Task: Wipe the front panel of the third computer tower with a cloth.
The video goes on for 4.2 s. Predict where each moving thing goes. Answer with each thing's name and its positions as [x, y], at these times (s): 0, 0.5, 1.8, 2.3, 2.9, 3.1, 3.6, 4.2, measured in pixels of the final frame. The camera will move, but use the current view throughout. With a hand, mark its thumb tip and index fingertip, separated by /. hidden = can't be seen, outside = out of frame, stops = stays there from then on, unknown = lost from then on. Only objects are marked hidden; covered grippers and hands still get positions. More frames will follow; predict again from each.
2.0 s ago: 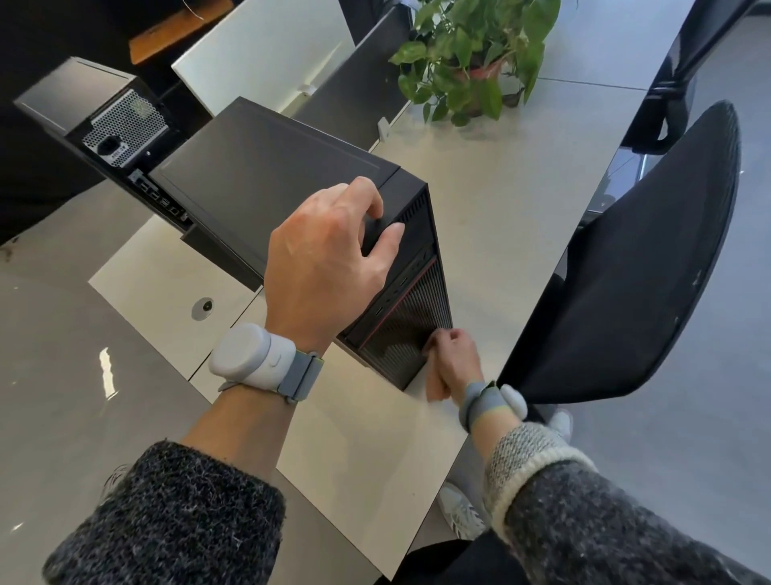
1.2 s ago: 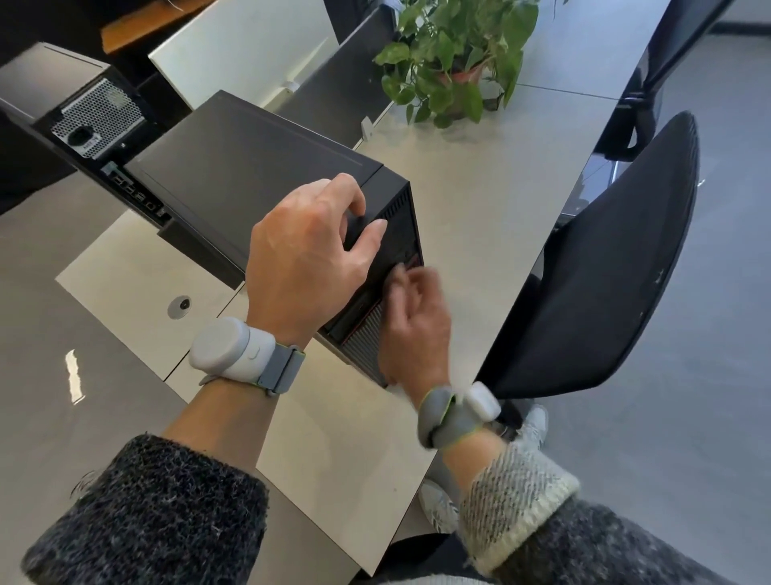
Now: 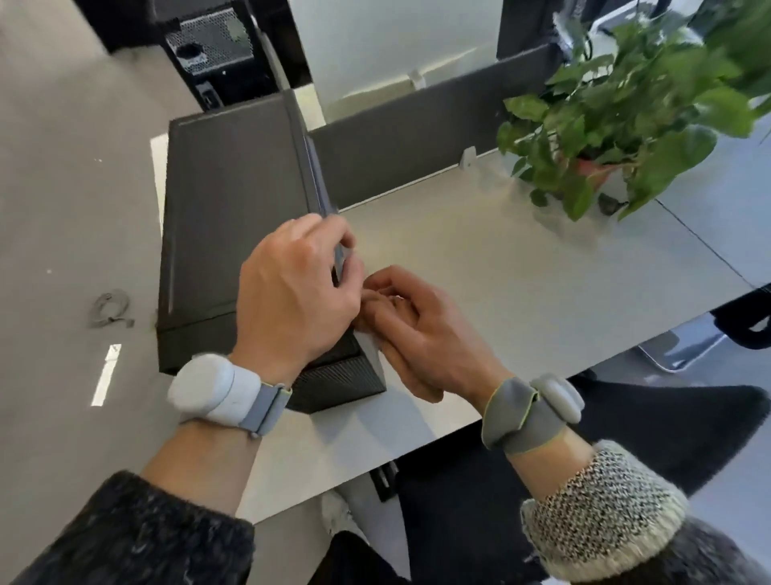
black computer tower: [259, 247] [259, 247] [280, 246] [291, 260] [233, 267] [232, 262] [239, 260] [239, 260]
small pinkish-brown cloth: [392, 338] [408, 353] [379, 315] [337, 365] [113, 377] [119, 370] [120, 339] [151, 316]
left hand: [355, 248]/[347, 252] [334, 226]/[328, 233] [352, 250]/[296, 202] [335, 292]/[314, 218] [162, 270]/[199, 242] [146, 249]/[184, 244] [140, 241]/[165, 237] [183, 233]/[208, 223]
right hand: [374, 303]/[366, 302] [389, 321]/[389, 320] [360, 295]/[365, 306] [335, 334]/[341, 348] [111, 328]/[124, 338] [109, 334]/[124, 342] [118, 314]/[135, 323] [143, 298]/[160, 302]

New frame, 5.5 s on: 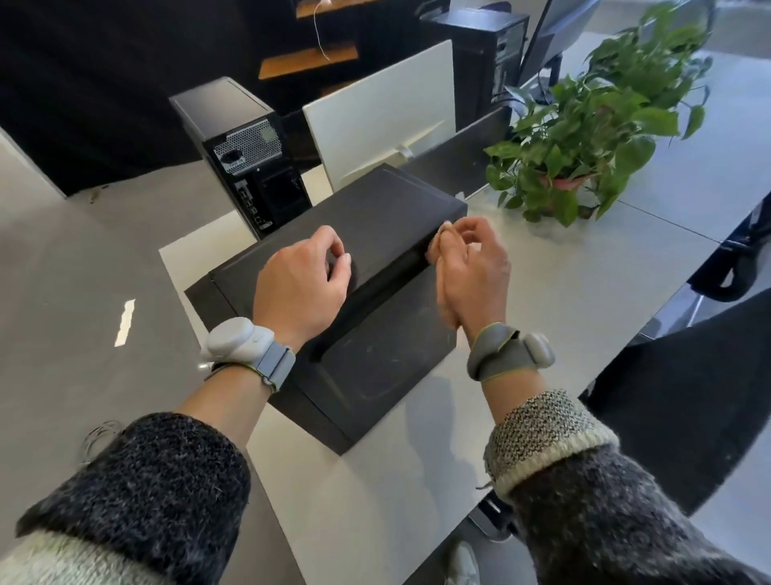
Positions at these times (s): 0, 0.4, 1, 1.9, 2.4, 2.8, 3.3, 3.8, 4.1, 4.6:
small pinkish-brown cloth: [443, 277] [446, 280] [452, 311] [450, 308] [433, 308] [420, 305] [433, 335] [428, 337] [427, 356] [415, 341]
right hand: [451, 230]/[449, 239] [458, 238]/[458, 239] [457, 266]/[454, 272] [451, 261]/[450, 269] [439, 262]/[439, 269] [422, 264]/[425, 267] [438, 293]/[439, 294] [431, 291]/[432, 296] [433, 311]/[433, 311] [425, 295]/[427, 299]

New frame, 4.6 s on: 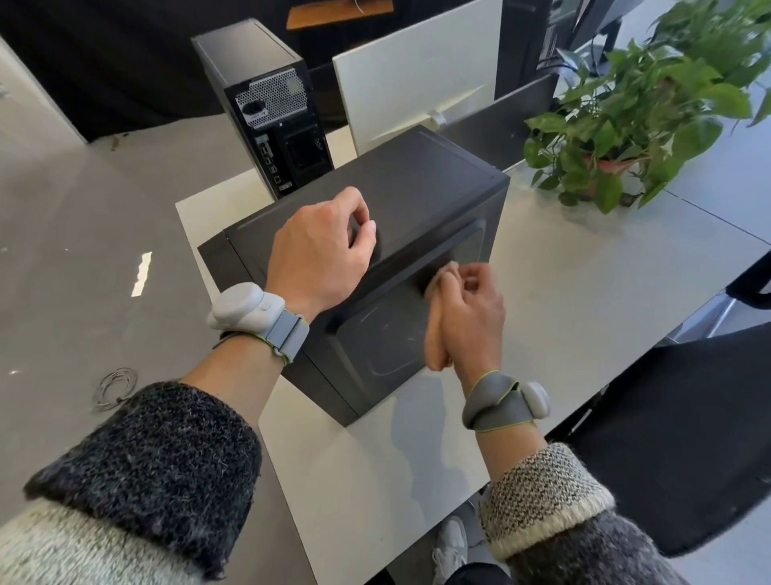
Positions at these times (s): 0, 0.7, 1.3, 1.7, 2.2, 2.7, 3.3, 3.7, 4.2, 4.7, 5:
small pinkish-brown cloth: [435, 321] [447, 335] [422, 326] [417, 332] [424, 353] [412, 347] [408, 339] [397, 331] [401, 360] [390, 333] [395, 359]
right hand: [451, 273]/[453, 278] [453, 283]/[449, 292] [433, 276]/[432, 288] [431, 282]/[430, 294] [431, 299]/[431, 311] [418, 292]/[421, 306] [412, 292]/[412, 298] [402, 294]/[402, 303] [405, 317]/[407, 326] [396, 296]/[398, 306] [399, 318]/[401, 328]

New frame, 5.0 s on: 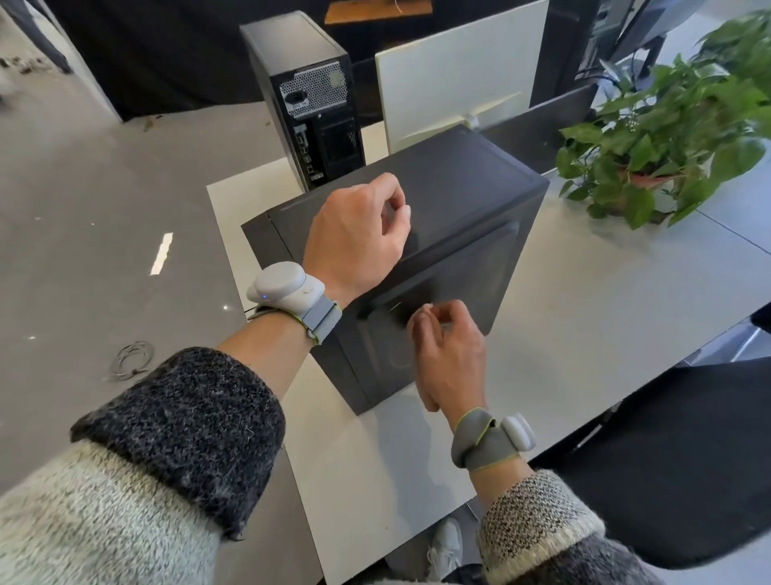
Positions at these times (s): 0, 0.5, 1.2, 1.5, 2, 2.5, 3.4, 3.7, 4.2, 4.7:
small pinkish-brown cloth: [420, 350] [404, 319] [399, 348] [392, 369] [366, 355] [340, 349] [322, 389] [330, 378] [312, 401] [346, 410]
left hand: [410, 202]/[401, 211] [371, 227]/[361, 237] [366, 224]/[357, 236] [361, 226]/[352, 240] [368, 230]/[362, 240] [368, 237]/[363, 245] [371, 240]/[366, 249] stops
right hand: [427, 310]/[428, 320] [411, 292]/[414, 304] [405, 312]/[406, 323] [400, 330]/[402, 339] [383, 316]/[384, 325] [351, 333]/[352, 334] [344, 363]/[341, 367] [353, 353]/[349, 358] [345, 372]/[342, 372] [372, 374]/[370, 377]

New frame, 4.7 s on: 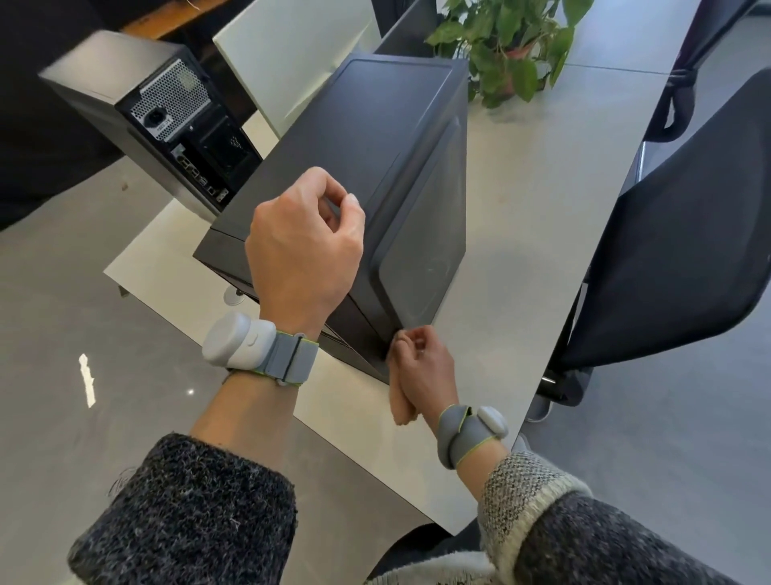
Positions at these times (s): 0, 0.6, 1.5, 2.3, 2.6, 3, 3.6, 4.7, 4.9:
small pinkish-brown cloth: [398, 382] [394, 333] [421, 306] [428, 279] [432, 291] [438, 283] [444, 261] [464, 236] [459, 218]
left hand: [350, 188]/[347, 206] [352, 184]/[346, 200] [384, 136]/[375, 150] [382, 120]/[372, 134] [381, 120]/[371, 135] [380, 119]/[372, 133] [373, 122]/[367, 137] stops
right hand: [401, 336]/[401, 340] [404, 280]/[406, 287] [430, 258]/[429, 262] [435, 236]/[433, 236] [439, 245]/[437, 248] [442, 233]/[440, 238] [449, 218]/[447, 219] [467, 195]/[466, 199] [465, 175]/[464, 179]

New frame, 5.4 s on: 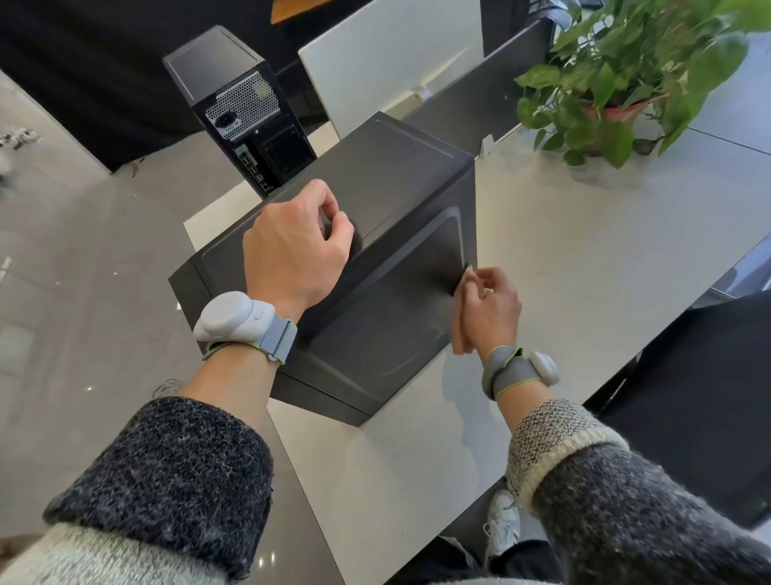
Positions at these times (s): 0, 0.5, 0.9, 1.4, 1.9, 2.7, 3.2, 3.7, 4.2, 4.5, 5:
small pinkish-brown cloth: [461, 314] [469, 319] [470, 325] [456, 316] [435, 322] [431, 340] [420, 361] [464, 340] [461, 341] [445, 365] [436, 358]
right hand: [472, 271]/[468, 281] [481, 282]/[478, 289] [476, 284]/[476, 293] [474, 271]/[472, 281] [458, 280]/[453, 281] [449, 294]/[447, 301] [436, 320]/[436, 323] [469, 297]/[469, 307] [471, 304]/[468, 312] [455, 331]/[453, 331] [449, 322]/[448, 329]

